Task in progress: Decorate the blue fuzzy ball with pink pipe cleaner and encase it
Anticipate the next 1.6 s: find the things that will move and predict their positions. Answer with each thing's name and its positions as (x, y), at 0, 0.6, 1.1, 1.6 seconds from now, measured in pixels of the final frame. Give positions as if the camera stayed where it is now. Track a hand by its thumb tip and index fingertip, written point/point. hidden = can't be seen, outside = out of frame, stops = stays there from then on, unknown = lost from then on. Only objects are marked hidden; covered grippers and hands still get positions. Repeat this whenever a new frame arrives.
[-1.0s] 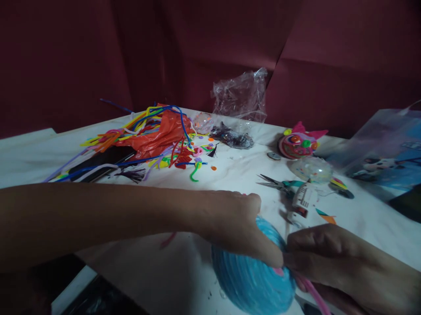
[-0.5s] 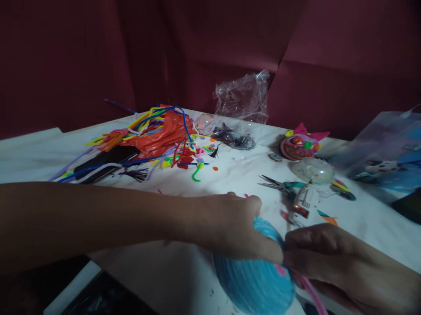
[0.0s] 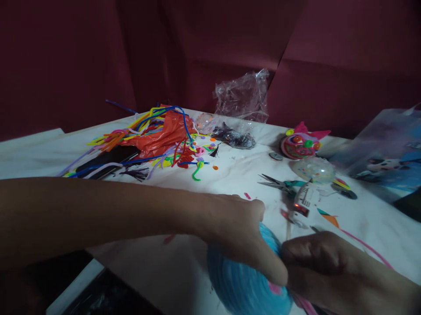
long pink pipe cleaner: (305, 287) (304, 290) (297, 287) (298, 296)
left hand: (289, 294)/(260, 230) (285, 271)/(250, 217) (273, 272)/(234, 218) (276, 260)/(244, 233)

